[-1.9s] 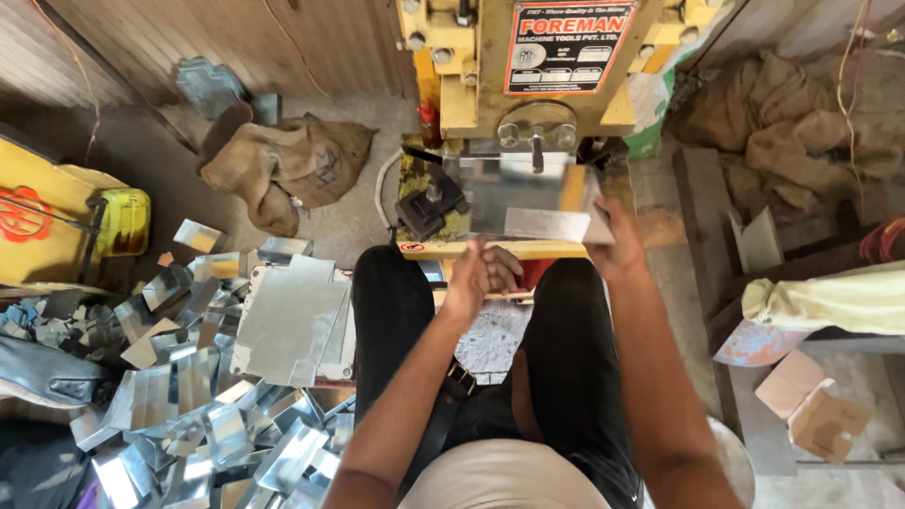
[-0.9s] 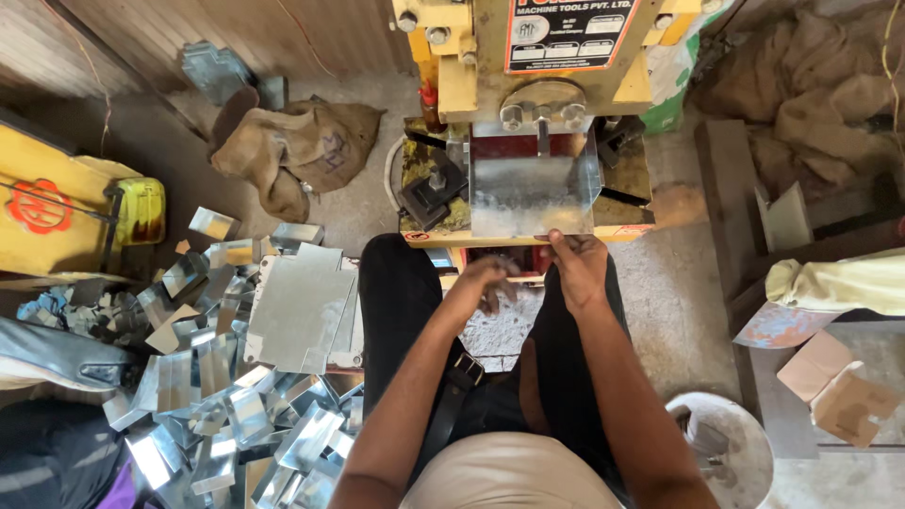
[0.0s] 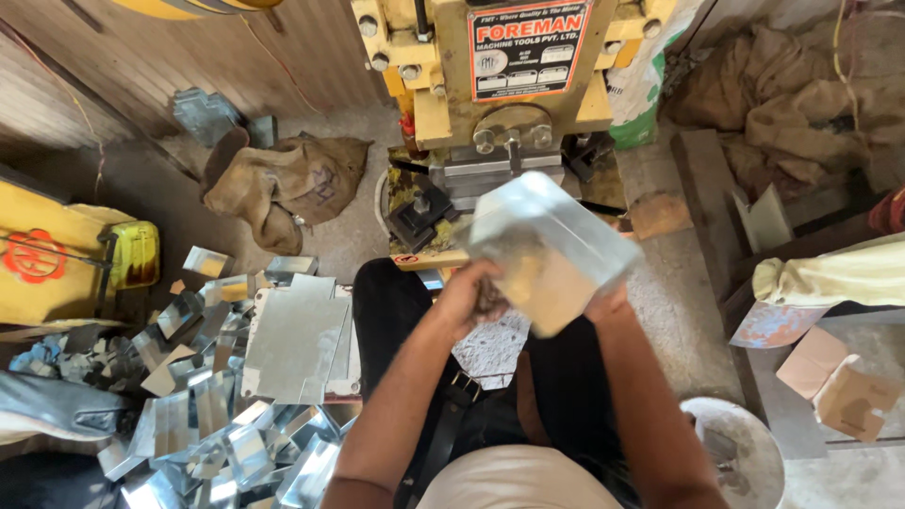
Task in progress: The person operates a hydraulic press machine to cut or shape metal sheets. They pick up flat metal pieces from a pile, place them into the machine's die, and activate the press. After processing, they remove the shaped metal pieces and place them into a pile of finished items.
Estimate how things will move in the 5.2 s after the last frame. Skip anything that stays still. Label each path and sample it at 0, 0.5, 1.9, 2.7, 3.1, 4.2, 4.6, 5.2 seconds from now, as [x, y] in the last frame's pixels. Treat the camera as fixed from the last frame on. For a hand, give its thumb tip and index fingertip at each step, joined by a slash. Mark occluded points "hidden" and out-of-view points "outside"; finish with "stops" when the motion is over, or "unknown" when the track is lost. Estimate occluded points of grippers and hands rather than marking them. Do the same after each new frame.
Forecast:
notched metal sheet: [549, 252] [516, 196] [499, 177] [386, 292] [287, 355] hidden hidden hidden
notched metal sheet: [296, 336] [296, 336] [296, 336] [296, 336] [296, 336] [284, 332] [386, 294] [515, 247]
left hand: [499, 265]/[514, 269] [467, 231]/[465, 219] [460, 233]/[436, 199] [297, 338]/[250, 340] [348, 342]/[299, 334] [255, 305]/[249, 311] [316, 299]/[321, 305] [470, 282]/[472, 276]
right hand: [598, 237]/[574, 220] [542, 227]/[580, 180] [552, 194]/[554, 174] [448, 268]/[434, 261] [341, 336]/[331, 325] [514, 315]/[505, 310] [514, 362]/[503, 306] [584, 272]/[588, 245]

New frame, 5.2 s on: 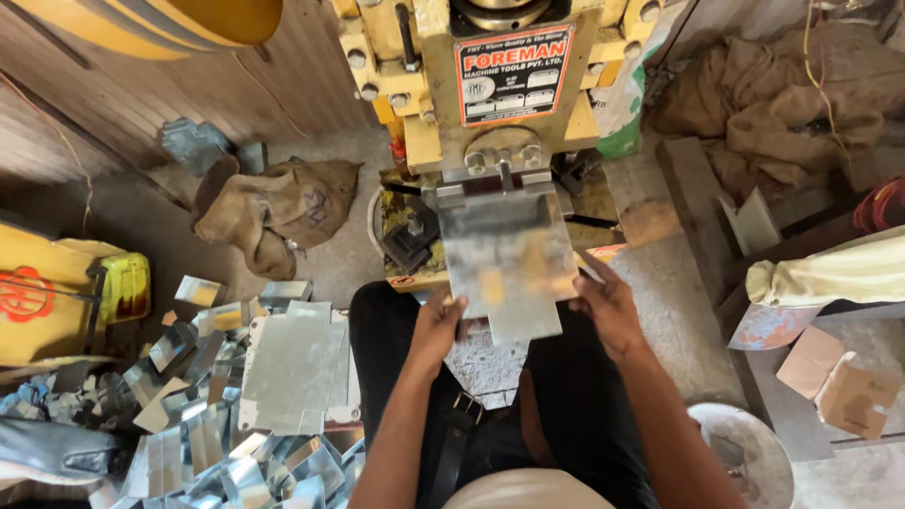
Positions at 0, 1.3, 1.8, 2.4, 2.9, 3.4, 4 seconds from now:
notched metal sheet: [509, 262] [536, 246] [498, 244] [495, 235] [500, 229] [490, 225] [502, 229]
left hand: [467, 298]/[469, 291] [466, 306]/[494, 271] [455, 283]/[459, 282] [429, 273]/[458, 284] [418, 267]/[463, 269] [467, 267]/[461, 252] [494, 316]/[507, 311]
right hand: [577, 282]/[580, 255] [564, 295]/[550, 274] [570, 282]/[577, 254] [576, 254]/[559, 254] [565, 211]/[546, 220] [517, 276]/[514, 264] [527, 271]/[525, 270]

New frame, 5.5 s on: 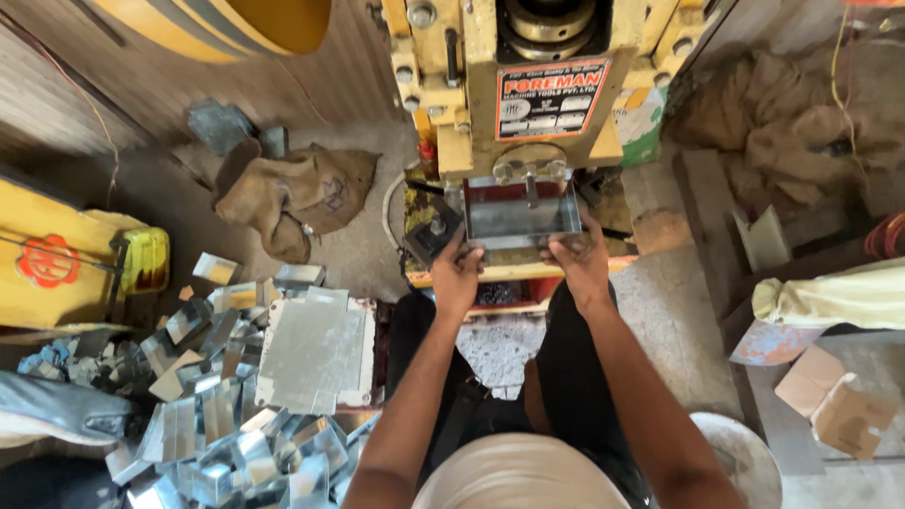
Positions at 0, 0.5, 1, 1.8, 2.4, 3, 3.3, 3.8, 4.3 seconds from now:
notched metal sheet: [522, 212] [539, 218] [546, 266] [460, 315] hidden hidden hidden hidden hidden
notched metal sheet: [312, 349] [312, 349] [312, 349] [312, 349] [319, 354] [492, 308] [522, 259] [526, 242] [522, 253]
left hand: [479, 251]/[464, 223] [491, 257]/[475, 228] [494, 345]/[485, 306] [311, 361]/[260, 364] [293, 354]/[289, 370] [436, 312]/[437, 331] [487, 293]/[476, 273] [492, 299]/[466, 271] [473, 301]/[472, 265]
right hand: [554, 247]/[578, 212] [566, 230]/[573, 212] [597, 243]/[580, 236] [501, 318]/[511, 294] [341, 408]/[329, 399] [551, 347]/[540, 321] [586, 281]/[588, 257] [590, 289]/[595, 258] [617, 278]/[586, 261]

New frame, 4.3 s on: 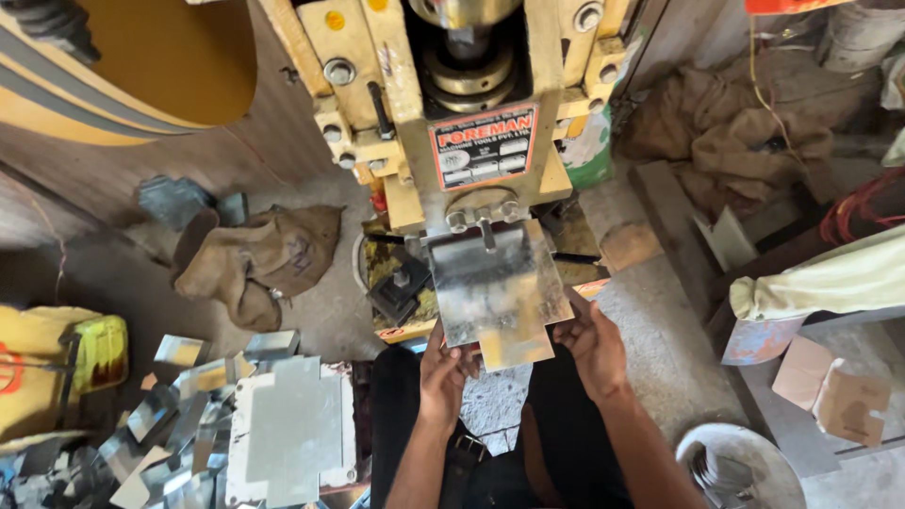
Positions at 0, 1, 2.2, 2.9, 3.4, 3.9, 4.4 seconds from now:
notched metal sheet: [499, 294] [501, 303] [476, 296] [489, 289] [485, 285] [488, 272] [486, 272]
left hand: [456, 351]/[451, 312] [479, 348]/[472, 318] [486, 278]/[482, 258] [444, 349]/[456, 359] [428, 336]/[444, 336] [411, 322]/[454, 326] [458, 325]/[456, 313]
right hand: [595, 306]/[563, 292] [601, 351]/[593, 339] unknown

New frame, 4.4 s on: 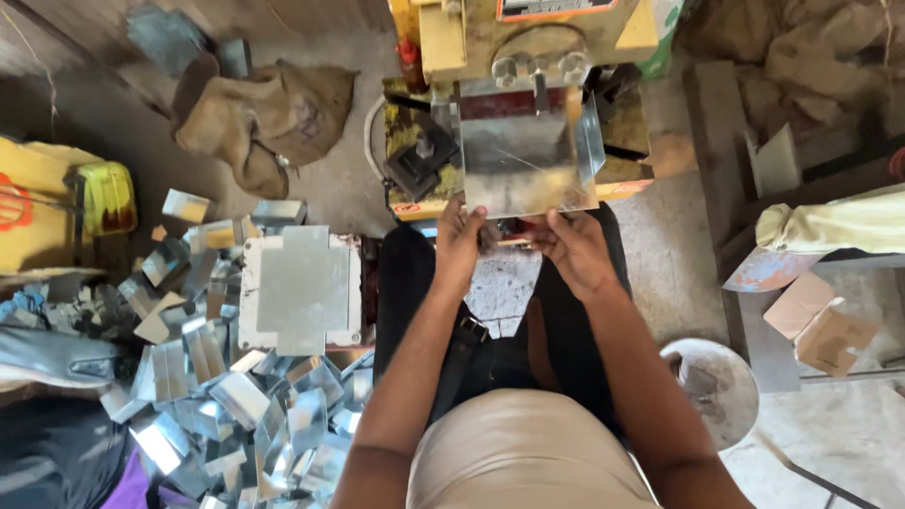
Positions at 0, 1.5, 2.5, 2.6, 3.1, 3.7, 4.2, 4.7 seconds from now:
notched metal sheet: [526, 156] [544, 188] [526, 131] [525, 130] [538, 138] [470, 231] hidden hidden
notched metal sheet: [303, 288] [303, 288] [303, 288] [303, 288] [303, 288] [303, 288] [303, 288] [273, 295]
left hand: [487, 211]/[485, 198] [497, 201]/[515, 224] [474, 171]/[452, 147] [473, 169]/[444, 149] [497, 179]/[475, 156] [400, 292]/[405, 283] [340, 289]/[281, 285] [271, 293]/[221, 304]
right hand: [554, 213]/[541, 207] [631, 179]/[577, 175] [565, 162]/[590, 126] [564, 161]/[588, 125] [582, 153]/[583, 136] [515, 224]/[513, 204] [428, 307]/[412, 308] [498, 277]/[488, 274]

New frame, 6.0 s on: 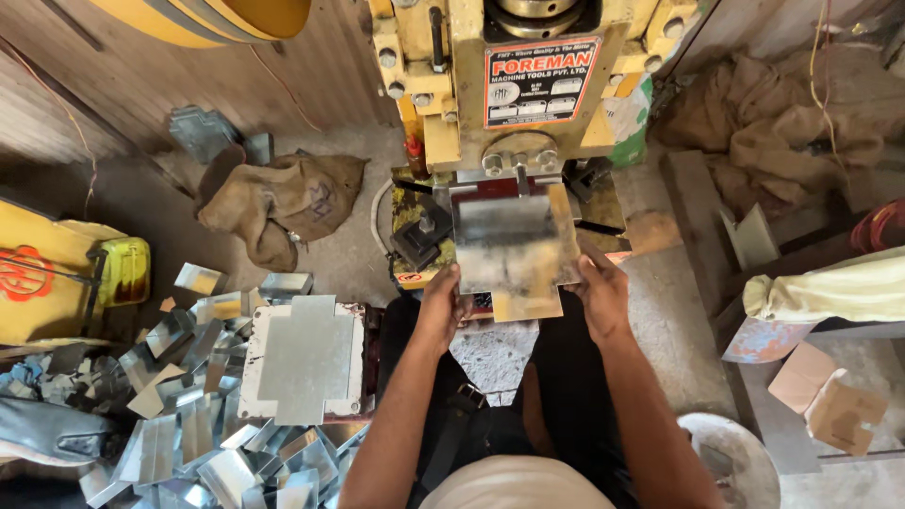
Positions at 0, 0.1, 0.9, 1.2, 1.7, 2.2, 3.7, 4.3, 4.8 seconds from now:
notched metal sheet: [515, 245] [517, 246] [543, 227] [527, 242] [517, 234] [520, 222] [519, 198] [520, 220] [514, 201]
left hand: [454, 266]/[468, 270] [446, 263]/[468, 266] [478, 284]/[507, 264] [483, 272]/[480, 255] [462, 275]/[468, 269] [432, 257]/[477, 267] [522, 215]/[528, 234] [470, 266]/[465, 234] [470, 241]/[454, 212]
right hand: [584, 257]/[575, 241] [592, 254]/[575, 242] [566, 309]/[547, 297] [606, 294]/[603, 277] [581, 268]/[579, 244] [612, 220]/[576, 223] [589, 253]/[551, 260] [564, 250]/[572, 213] [545, 233]/[570, 198]

